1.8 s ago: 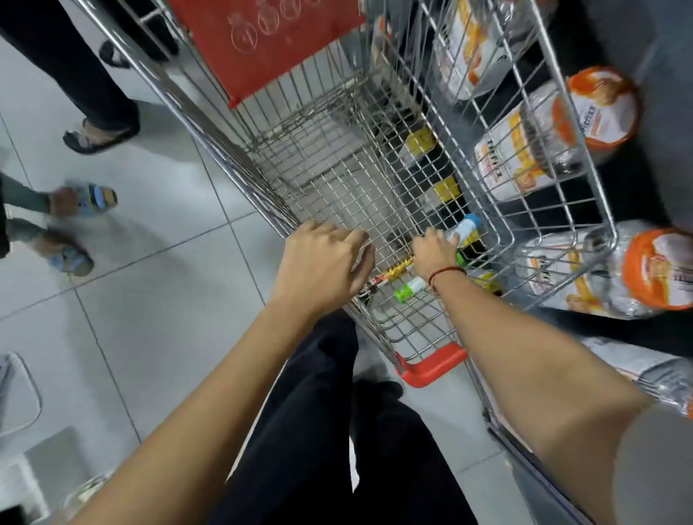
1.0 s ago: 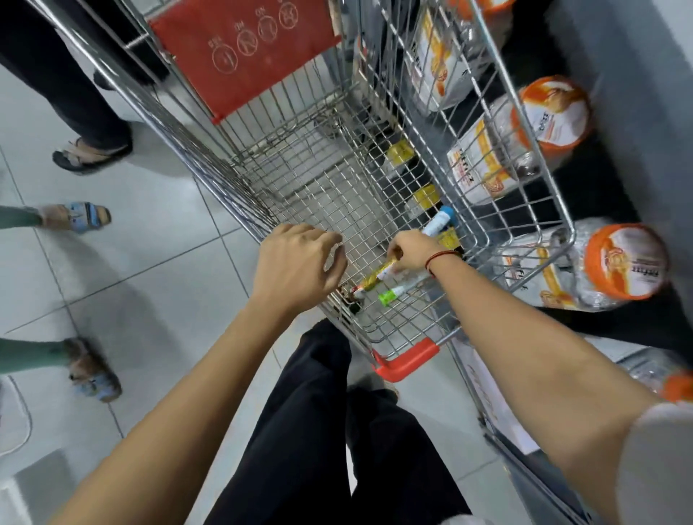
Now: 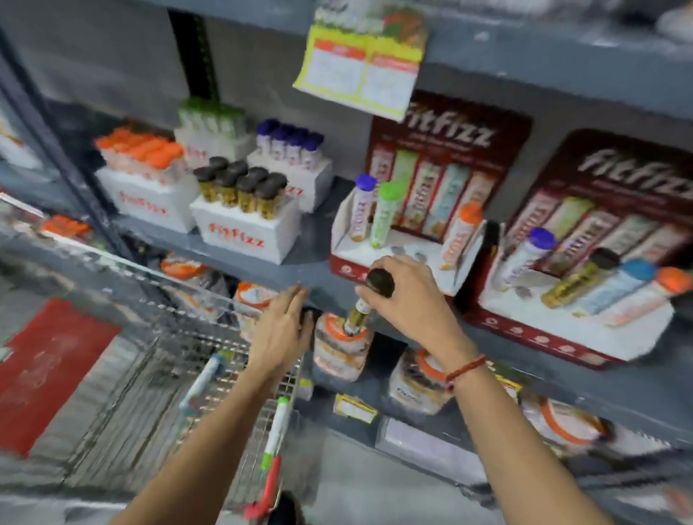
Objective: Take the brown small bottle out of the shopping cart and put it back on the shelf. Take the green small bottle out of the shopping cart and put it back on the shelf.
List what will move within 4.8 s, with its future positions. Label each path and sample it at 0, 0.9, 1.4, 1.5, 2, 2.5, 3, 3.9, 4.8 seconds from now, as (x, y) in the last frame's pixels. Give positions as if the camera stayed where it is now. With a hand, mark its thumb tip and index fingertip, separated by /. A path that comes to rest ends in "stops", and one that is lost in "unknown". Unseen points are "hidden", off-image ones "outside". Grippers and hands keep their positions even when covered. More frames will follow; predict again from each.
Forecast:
brown small bottle with dark cap: (365, 303) (514, 286) (446, 234) (436, 222) (412, 215) (409, 222) stops
green and white small bottle: (276, 432) (276, 432) (276, 432) (276, 432) (276, 432) (276, 432) (276, 432) (276, 432) (252, 420)
left hand: (308, 313)/(304, 295) (414, 333)/(407, 315) (385, 320)/(376, 305) (379, 319)/(371, 303) (374, 324)/(372, 298) (375, 324)/(372, 299) (313, 313)/(312, 295) (165, 441)/(162, 441) (166, 444)/(164, 447)
right hand: (356, 286)/(370, 276) (530, 270)/(517, 251) (453, 212)/(448, 186) (444, 205)/(434, 182) (423, 195)/(411, 173) (409, 211)/(405, 184) (355, 220)/(352, 206) (263, 408)/(270, 397) (248, 400)/(253, 383)

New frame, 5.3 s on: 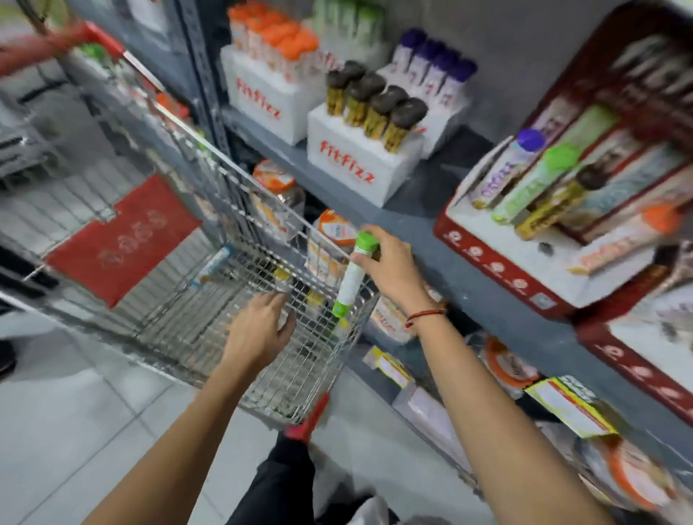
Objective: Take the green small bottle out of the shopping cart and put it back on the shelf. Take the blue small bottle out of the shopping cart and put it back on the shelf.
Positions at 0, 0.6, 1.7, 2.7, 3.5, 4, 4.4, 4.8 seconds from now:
green and white small bottle: (353, 275) (655, 273) outside outside outside stops
left hand: (292, 314)/(288, 297) (493, 328)/(500, 305) (486, 336)/(494, 300) (485, 336)/(494, 300) (452, 290)/(452, 268) (239, 288)/(236, 273) (158, 316)/(155, 309) (155, 305)/(152, 295)
right hand: (353, 257)/(361, 232) (646, 236)/(662, 198) outside outside (646, 216)/(656, 209) (286, 256)/(292, 258) (227, 292)/(231, 291) (213, 279)/(210, 272)

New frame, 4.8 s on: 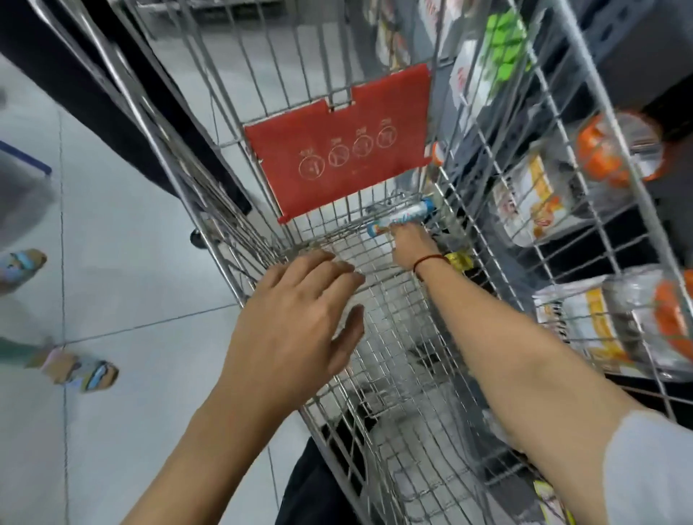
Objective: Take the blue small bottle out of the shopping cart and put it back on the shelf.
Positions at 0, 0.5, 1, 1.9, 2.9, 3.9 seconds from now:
blue small bottle: (401, 218) (397, 221) (409, 256) hidden hidden hidden
left hand: (357, 309)/(355, 281) (361, 311)/(358, 288) (356, 311)/(352, 288) outside outside outside
right hand: (397, 246)/(396, 231) (412, 229)/(403, 211) (408, 261)/(415, 251) unknown

